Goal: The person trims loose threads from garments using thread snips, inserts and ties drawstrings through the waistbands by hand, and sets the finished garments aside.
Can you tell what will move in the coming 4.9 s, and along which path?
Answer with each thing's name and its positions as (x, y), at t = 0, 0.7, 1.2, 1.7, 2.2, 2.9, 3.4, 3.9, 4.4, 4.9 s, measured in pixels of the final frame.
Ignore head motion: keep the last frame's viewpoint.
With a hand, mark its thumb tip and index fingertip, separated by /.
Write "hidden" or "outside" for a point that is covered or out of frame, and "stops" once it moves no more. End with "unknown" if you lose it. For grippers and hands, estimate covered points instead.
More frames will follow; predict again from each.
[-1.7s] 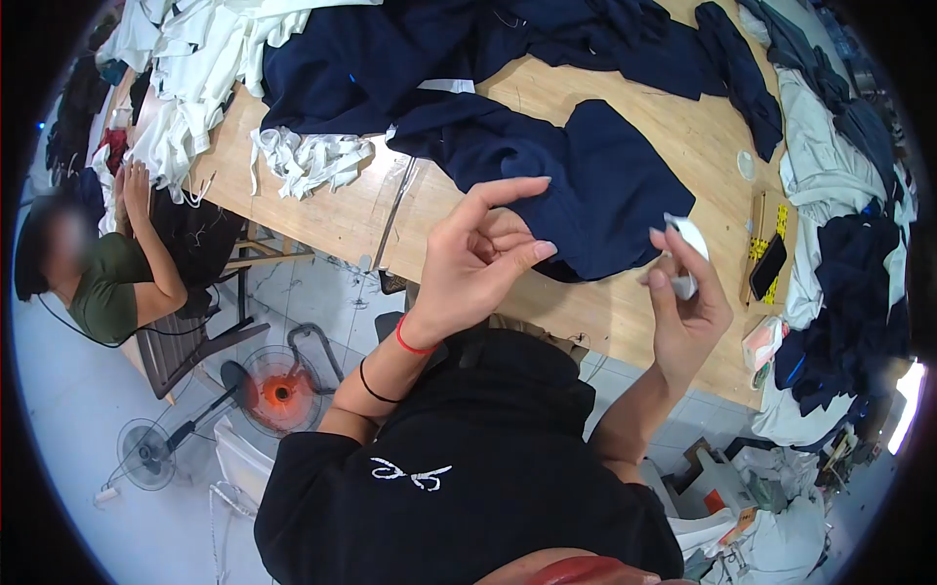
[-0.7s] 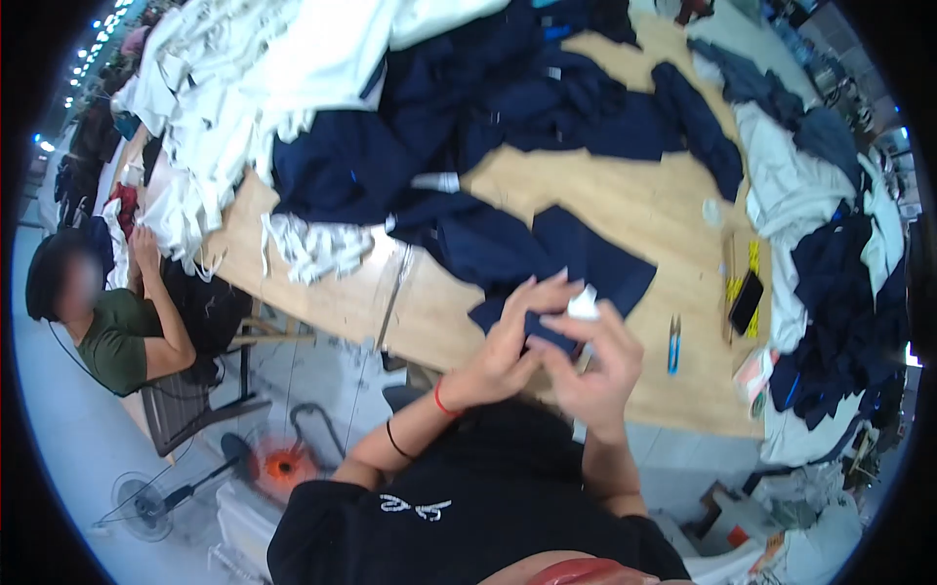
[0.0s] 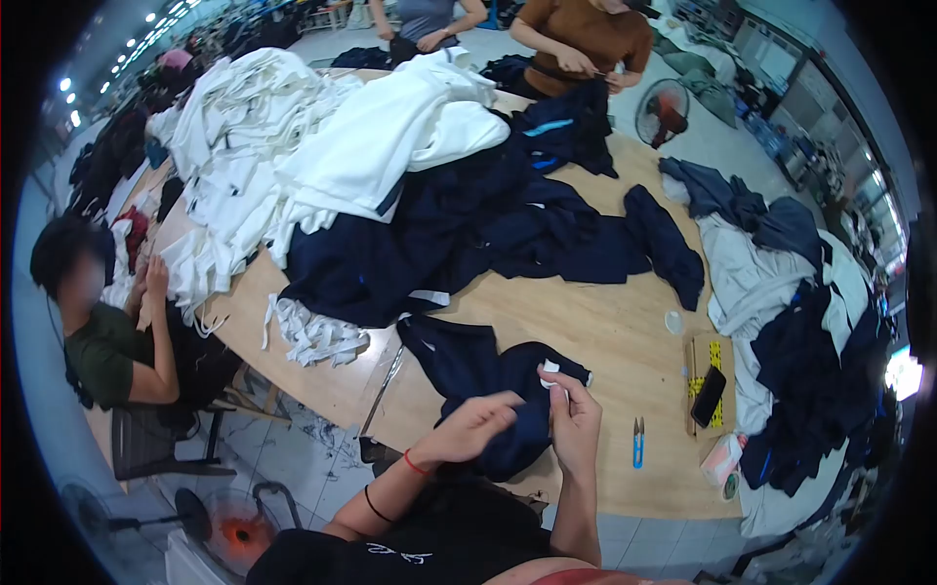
white drawstring: (550, 373) (457, 373) (519, 419) (522, 418) (522, 428) (507, 431) (520, 414) (499, 421) (496, 414) (470, 407)
left hand: (512, 409)/(525, 408) (481, 364)/(493, 364) (518, 417)/(521, 408) (519, 411)/(507, 414) (520, 440)/(503, 435) (505, 435)/(512, 424) (503, 428)/(512, 418) (500, 417)/(500, 429) (502, 417)/(499, 428) (460, 381)/(451, 394)
right hand: (551, 386)/(540, 376) (520, 407)/(514, 391) (525, 426)/(528, 421) (529, 422)/(533, 419) (530, 420)/(529, 420) (519, 421)/(516, 420) (517, 411)/(520, 400) (508, 434)/(511, 410) (517, 424)/(514, 415) (520, 433)/(518, 437)

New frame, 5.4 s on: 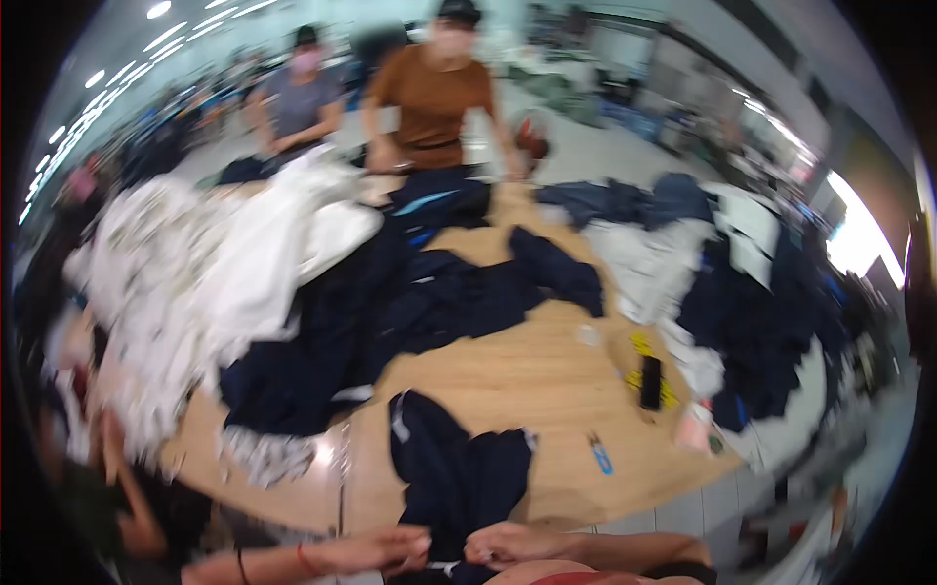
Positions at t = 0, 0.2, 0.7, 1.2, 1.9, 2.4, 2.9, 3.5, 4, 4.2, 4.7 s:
navy shorts: (457, 475) (460, 467) (443, 462) (439, 454) (437, 459) (437, 458) (439, 457) (443, 457) (442, 460) (433, 466) hidden
white drawstring: (442, 565) (448, 526) (482, 527) (470, 482) (470, 501) (466, 485) (455, 494) (454, 499) (442, 502) (432, 490) hidden
left hand: (428, 547)/(414, 565) (435, 507)/(422, 526) (481, 538)/(489, 520) (474, 476)/(488, 474) (465, 487)/(480, 501) (453, 508)/(458, 491) (451, 503)/(445, 487) (458, 506)/(456, 501) (427, 494)/(426, 493) (439, 546)/(396, 458) unknown
right hand: (471, 553)/(485, 560) (473, 507)/(477, 517) (486, 495)/(493, 496) (482, 487)/(481, 466) (474, 493)/(474, 488) (464, 480)/(471, 483) (458, 482)/(461, 457) (469, 499)/(472, 501) (443, 516)/(450, 478) (451, 520)/(456, 490) (344, 451)/(324, 415)

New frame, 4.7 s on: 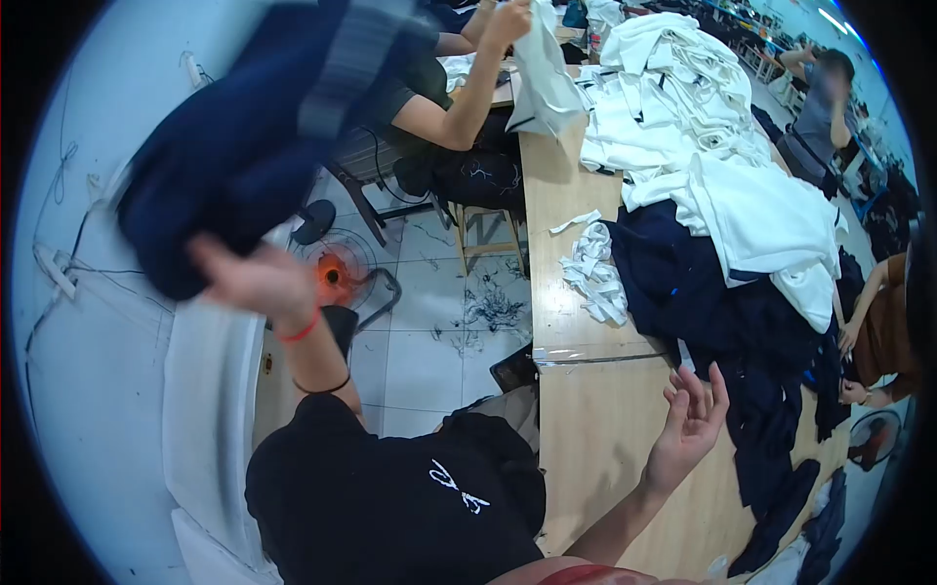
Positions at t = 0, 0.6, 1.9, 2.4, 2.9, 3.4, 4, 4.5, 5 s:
navy shorts: (249, 139) (173, 463) hidden hidden hidden hidden hidden hidden hidden
navy shorts with blue labels: (776, 516) (776, 516) (776, 516) (776, 516) (776, 516) (776, 516) (733, 494) (713, 484) (705, 480)
left hand: (187, 236)/(183, 212) (146, 437)/(140, 468) (657, 555)/(654, 556) unknown
right hand: (683, 392)/(712, 365) (680, 397)/(691, 376) (631, 554)/(639, 556) (607, 579)/outside (611, 582)/outside (697, 549)/(703, 550) (642, 500)/(644, 496) (630, 498)/(637, 493) (630, 496)/(637, 492)

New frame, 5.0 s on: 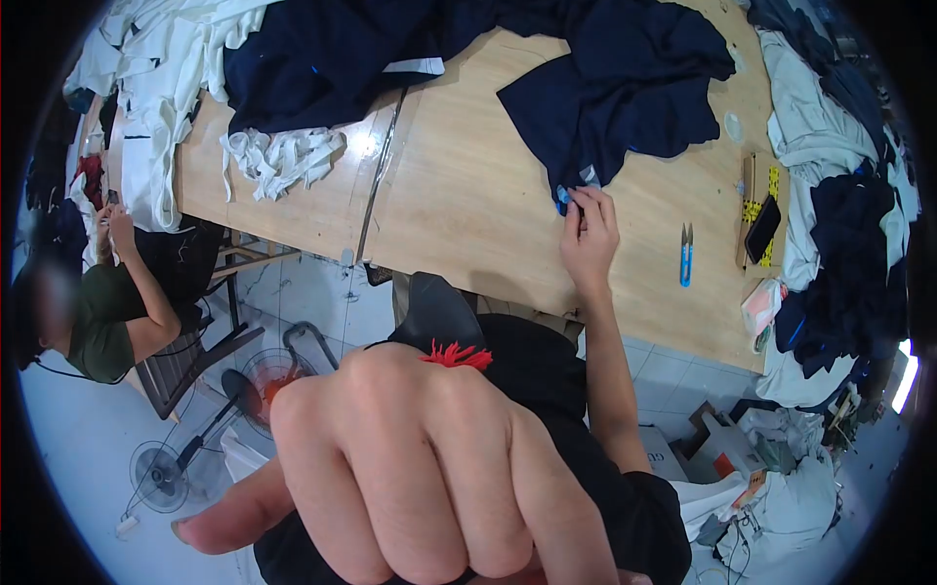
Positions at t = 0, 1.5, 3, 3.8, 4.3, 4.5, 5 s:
navy shorts with blue labels: (608, 102) (638, 131) (564, 164) (563, 158) (563, 159) (555, 159) (554, 148)
left hand: (206, 574)/(352, 514) (547, 169)/(555, 134) (420, 167)/(442, 142) (427, 164)/(445, 141) (432, 167)/(452, 149) (446, 172)/(469, 156) (521, 224)/(526, 213)
right hand: (575, 203)/(573, 193) (636, 238)/(647, 248) (670, 240)/(669, 219) (667, 240)/(672, 227) (664, 239)/(670, 226) (650, 229)/(654, 217) (597, 224)/(600, 218)

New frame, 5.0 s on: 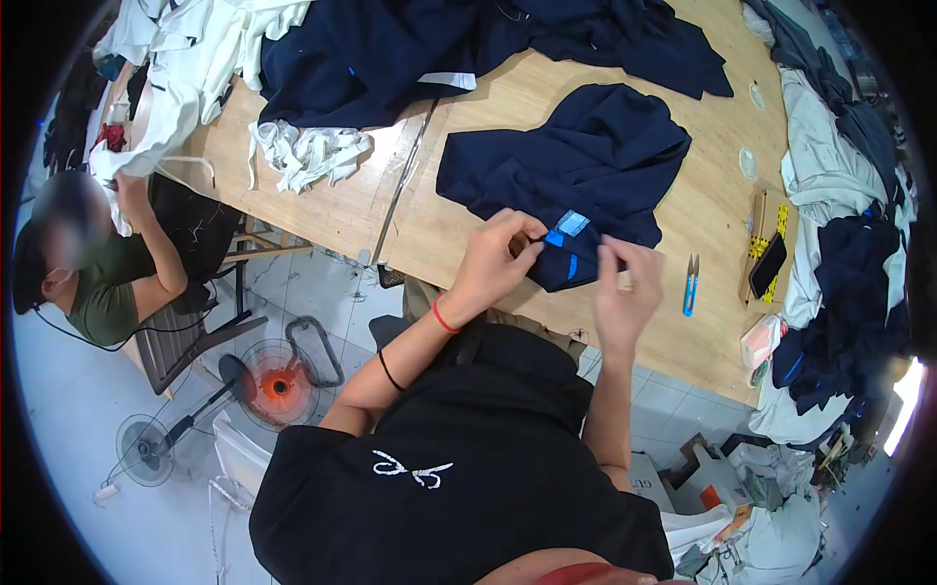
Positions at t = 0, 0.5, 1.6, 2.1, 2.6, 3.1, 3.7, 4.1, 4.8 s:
navy shorts with blue labels: (574, 173) (577, 169) (574, 178) (574, 178) (574, 178) (574, 178) (609, 170) (590, 169) (574, 168)
white drawstring: hidden hidden (475, 178) (723, 284) (661, 252) (648, 239) (622, 235) (643, 238) (619, 234)
left hand: (536, 243)/(542, 232) (548, 236)/(558, 222) (457, 219)/(464, 211) (514, 347)/(527, 340) outside/(484, 562) (532, 240)/(519, 239) (585, 247)/(594, 228) (569, 239)/(570, 201) (557, 245)/(560, 214)
right hand: (608, 249)/(611, 243) (588, 246)/(591, 234) (554, 273)/(569, 226) (713, 282)/(725, 267) (668, 268)/(683, 244) (661, 250)/(660, 220) (577, 263)/(591, 234) (610, 244)/(609, 232) (564, 265)/(588, 221)

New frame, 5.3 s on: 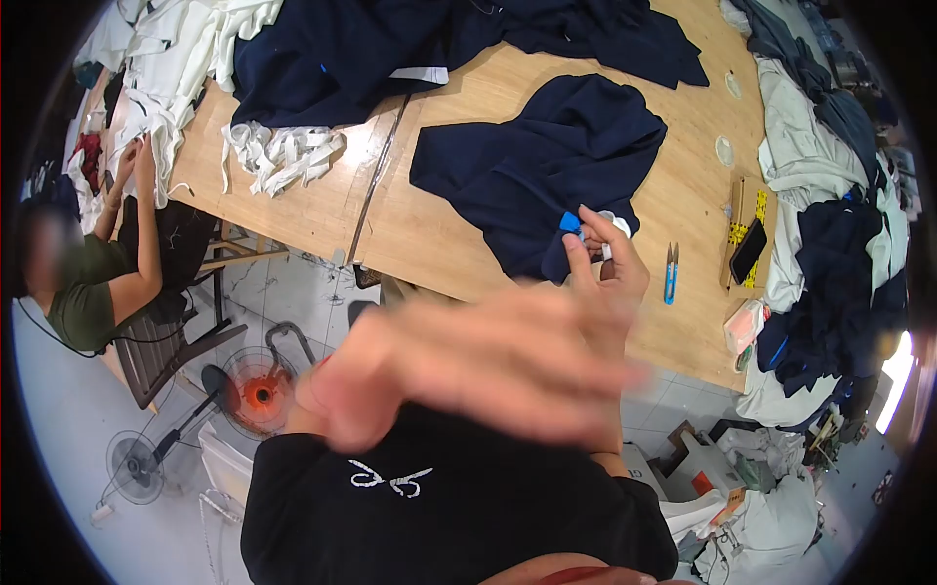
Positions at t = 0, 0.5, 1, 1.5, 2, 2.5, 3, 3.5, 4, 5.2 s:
navy shorts with blue labels: (549, 168) (545, 174) (548, 172) (557, 141) (566, 168) (563, 163) (568, 157) (562, 160) (569, 183) (571, 188)
white drawstring: (615, 227) (625, 240) (618, 237) (619, 245) (620, 253) (662, 247) (650, 262) (608, 213) (622, 222) (522, 192)
left hand: (377, 400)/(581, 417) outside/(637, 548) outside/(660, 550) (494, 104)/(666, 175) (523, 193)/(507, 127) (556, 248)/(556, 235) (571, 261)/(589, 243) (548, 213)/(565, 249) (564, 290)/(570, 246) (543, 207)/(535, 201)
right hand: (569, 239)/(584, 210) (580, 241)/(595, 215) (581, 241)/(594, 214) (585, 244)/(592, 231) (589, 248)/(604, 217) (597, 262)/(627, 229) (605, 255)/(613, 240) (606, 223)/(598, 210) (627, 237)/(629, 216) (536, 278)/(539, 270)

